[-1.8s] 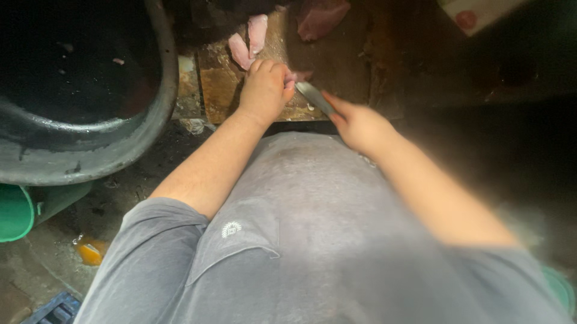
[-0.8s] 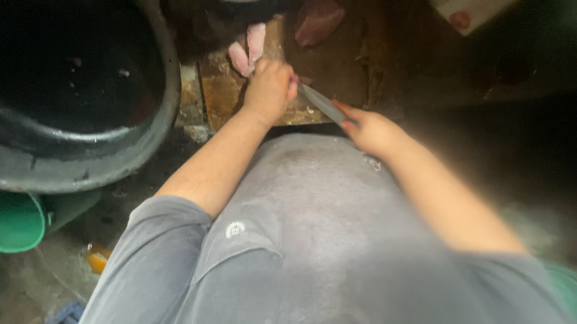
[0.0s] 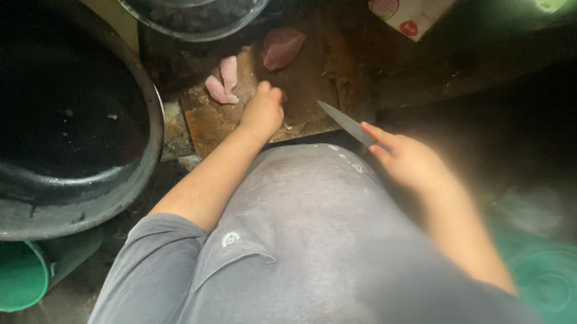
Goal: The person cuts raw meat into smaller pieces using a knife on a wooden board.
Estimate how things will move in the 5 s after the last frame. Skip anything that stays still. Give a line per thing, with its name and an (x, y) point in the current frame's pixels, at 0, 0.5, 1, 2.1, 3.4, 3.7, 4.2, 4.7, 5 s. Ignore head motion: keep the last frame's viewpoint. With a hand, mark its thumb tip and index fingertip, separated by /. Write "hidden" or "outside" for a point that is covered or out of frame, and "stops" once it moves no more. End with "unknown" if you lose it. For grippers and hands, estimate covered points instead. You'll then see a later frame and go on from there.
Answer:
blue-handled knife: (352, 128) (359, 131) (348, 134) (290, 100) (293, 104) (289, 102) (296, 115) (289, 100) (282, 95)
pink raw meat strip: (279, 95) (263, 82) hidden hidden hidden hidden hidden hidden hidden
pink raw meat strip: (229, 72) (229, 72) (229, 72) (260, 85) (260, 86) (259, 87) (263, 88) (257, 85) (256, 86)
left hand: (279, 105)/(281, 99) (265, 77)/(265, 72) unknown
right hand: (372, 150)/(364, 126) (377, 157)/(372, 131) (375, 160)/(369, 133) (312, 121)/(301, 98) (316, 126)/(304, 103) (308, 121)/(296, 97) (317, 131)/(305, 109) (313, 121)/(300, 99) (299, 113)/(286, 90)

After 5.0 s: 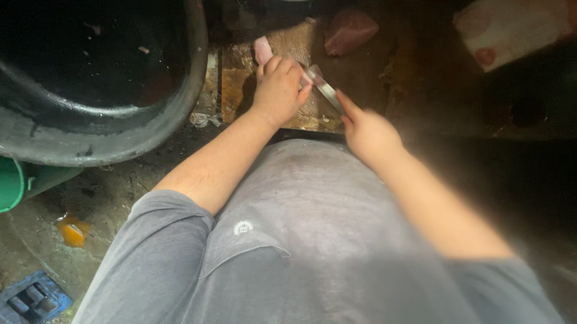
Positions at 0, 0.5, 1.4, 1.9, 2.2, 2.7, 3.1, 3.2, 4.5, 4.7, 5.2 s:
blue-handled knife: (331, 95) (339, 120) (320, 81) (359, 135) (366, 138) (368, 142) (366, 137) (370, 135) (329, 106) (326, 104) (317, 100)
pink raw meat strip: (307, 78) (313, 79) (310, 80) (299, 86) (304, 86) (313, 67) hidden hidden hidden hidden hidden
pink raw meat strip: (262, 50) (262, 50) (262, 50) (262, 50) (262, 50) (262, 50) (262, 50) (262, 50) (307, 79) stops
left hand: (308, 91)/(301, 77) (304, 86)/(306, 71) (313, 91)/(306, 78) (278, 84)/(282, 68) (307, 102)/(300, 76) (307, 78)/(319, 72) unknown
right hand: (343, 119)/(337, 91) (359, 149)/(356, 120) (332, 110)/(330, 80) (373, 166)/(374, 137) (375, 168)/(380, 140) (375, 172)/(381, 145) (375, 169)/(381, 140) (376, 167)/(384, 139) (346, 136)/(341, 107) (342, 132)/(337, 104) (330, 121)/(322, 92)

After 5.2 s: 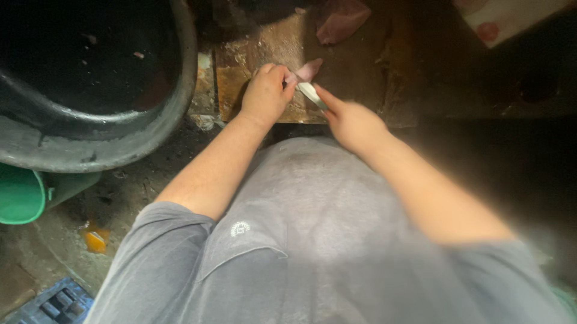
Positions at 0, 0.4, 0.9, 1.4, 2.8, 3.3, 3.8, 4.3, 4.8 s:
blue-handled knife: (314, 96) (331, 99) (312, 90) (344, 110) (365, 132) (369, 136) (383, 133) (380, 138) (364, 110)
pink raw meat strip: (302, 74) (304, 77) (304, 77) (309, 80) (317, 86) (307, 56) hidden hidden hidden
large raw meat chunk: (342, 22) (342, 22) (342, 22) (342, 22) (342, 22) (342, 22) (342, 22) (332, 52) (291, 87)
left hand: (291, 82)/(286, 79) (300, 91)/(291, 78) (300, 91)/(293, 86) (301, 88)/(298, 73) (318, 96)/(314, 79) (300, 59)/(309, 53) outside (323, 69)/(337, 51) (286, 87)/(278, 64)
right hand: (328, 117)/(318, 88) (349, 132)/(342, 103) (325, 110)/(316, 80) (359, 141)/(355, 112) (379, 160)/(379, 131) (381, 166)/(382, 135) (392, 166)/(398, 137) (389, 167)/(394, 137) (377, 147)/(382, 120)

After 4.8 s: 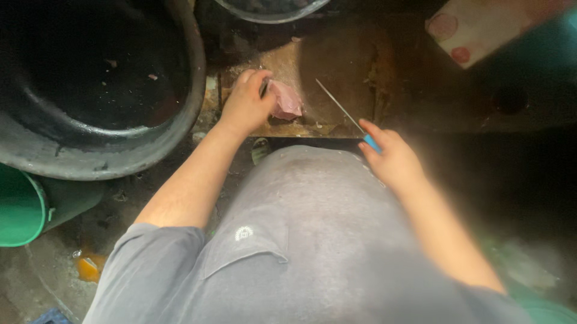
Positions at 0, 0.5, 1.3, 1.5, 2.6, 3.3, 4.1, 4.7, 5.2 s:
blue-handled knife: (348, 115) (315, 109) (301, 99) (303, 98) (308, 105) (328, 117) (339, 101) (316, 101) (312, 96)
large raw meat chunk: (283, 99) (288, 94) (290, 92) (291, 90) (288, 90) (260, 77) (297, 89) stops
flat raw meat slice: hidden hidden hidden hidden hidden (296, 85) (330, 62) stops
left hand: (278, 98)/(270, 79) (289, 107)/(281, 91) (290, 106)/(282, 87) (291, 106)/(284, 87) (291, 107)/(283, 88) (262, 82)/(245, 62) (281, 95)/(294, 79) (303, 109)/(285, 73) (303, 107)/(286, 76)
right hand: (362, 147)/(365, 124) (323, 123)/(336, 122) (314, 115)/(328, 112) (321, 118)/(333, 116) (322, 122)/(327, 119) (342, 144)/(355, 141) (350, 124)/(359, 120) (331, 124)/(340, 127) (325, 117)/(334, 122)

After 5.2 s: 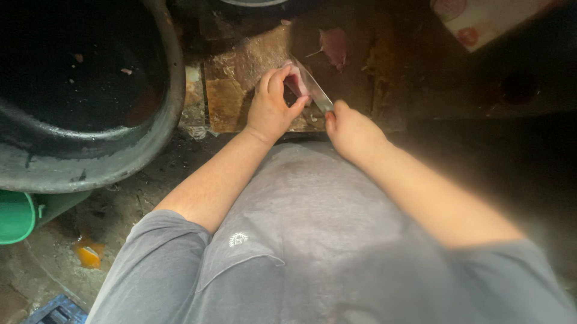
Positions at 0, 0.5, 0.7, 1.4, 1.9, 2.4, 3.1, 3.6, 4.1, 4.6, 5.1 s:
blue-handled knife: (316, 91) (317, 94) (310, 84) (295, 66) (304, 80) (313, 100) (348, 143) (328, 91) (324, 89) (328, 98) (341, 117)
large raw meat chunk: (296, 83) (298, 83) (297, 84) (296, 81) (301, 83) (297, 85) (287, 93) (301, 80) (305, 81) (306, 81) (301, 72)
left hand: (304, 102)/(286, 68) (305, 102)/(289, 71) (304, 103)/(289, 71) (301, 100)/(291, 75) (300, 102)/(293, 79) (299, 103)/(290, 77) (274, 104)/(277, 91) (308, 97)/(301, 71) (307, 99)/(303, 69) (307, 96)/(303, 69) (299, 84)/(295, 59)
right hand: (329, 115)/(339, 120) (331, 119)/(340, 121) (322, 109)/(330, 110) (310, 97)/(317, 95) (321, 107)/(322, 105) (323, 121)/(328, 119) (365, 165)/(373, 165) (337, 117)/(345, 120) (333, 114)/(341, 117) (335, 118)/(343, 119) (358, 145)/(365, 145)

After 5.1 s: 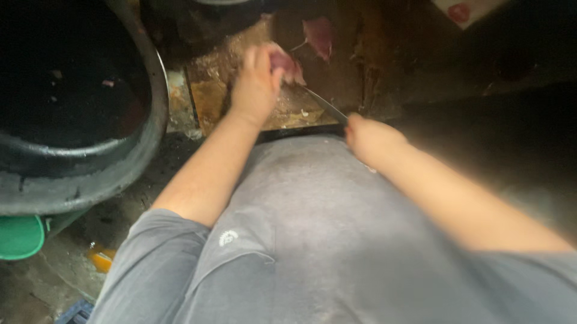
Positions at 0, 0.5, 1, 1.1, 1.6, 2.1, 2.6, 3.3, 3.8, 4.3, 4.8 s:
blue-handled knife: (328, 107) (352, 118) (351, 111) (354, 113) (345, 105) (280, 94) (305, 102) (359, 133) (358, 144) (345, 116) (302, 106)
large raw meat chunk: (282, 65) (273, 82) (261, 67) (258, 66) (262, 65) (256, 61) (251, 57) (248, 61) (243, 53) stops
small raw meat sliver: hidden (296, 71) (296, 71) (296, 71) (296, 71) (296, 71) (296, 71) (296, 71) (300, 89) (279, 82) (284, 82)
raw meat piece with white sinew: hidden hidden hidden hidden hidden hidden (242, 90) (226, 74) (213, 61) stops
left hand: (282, 76)/(274, 51) (264, 85)/(269, 74) (258, 57)/(248, 43) (254, 51)/(245, 41) (257, 113)/(268, 97) (254, 117)/(261, 100) (232, 102)/(232, 89) (230, 68)/(235, 57) (290, 103)/(293, 95) (259, 98)/(268, 83) (272, 90)/(268, 85)
right hand: (347, 133)/(355, 133) (366, 143)/(376, 142) (362, 140)/(372, 124) (364, 139)/(374, 124) (360, 134)/(365, 114) (302, 108)/(314, 103) (332, 124)/(342, 119) (367, 159)/(379, 150) (366, 170)/(378, 160) (355, 145)/(362, 131) (318, 126)/(312, 102)

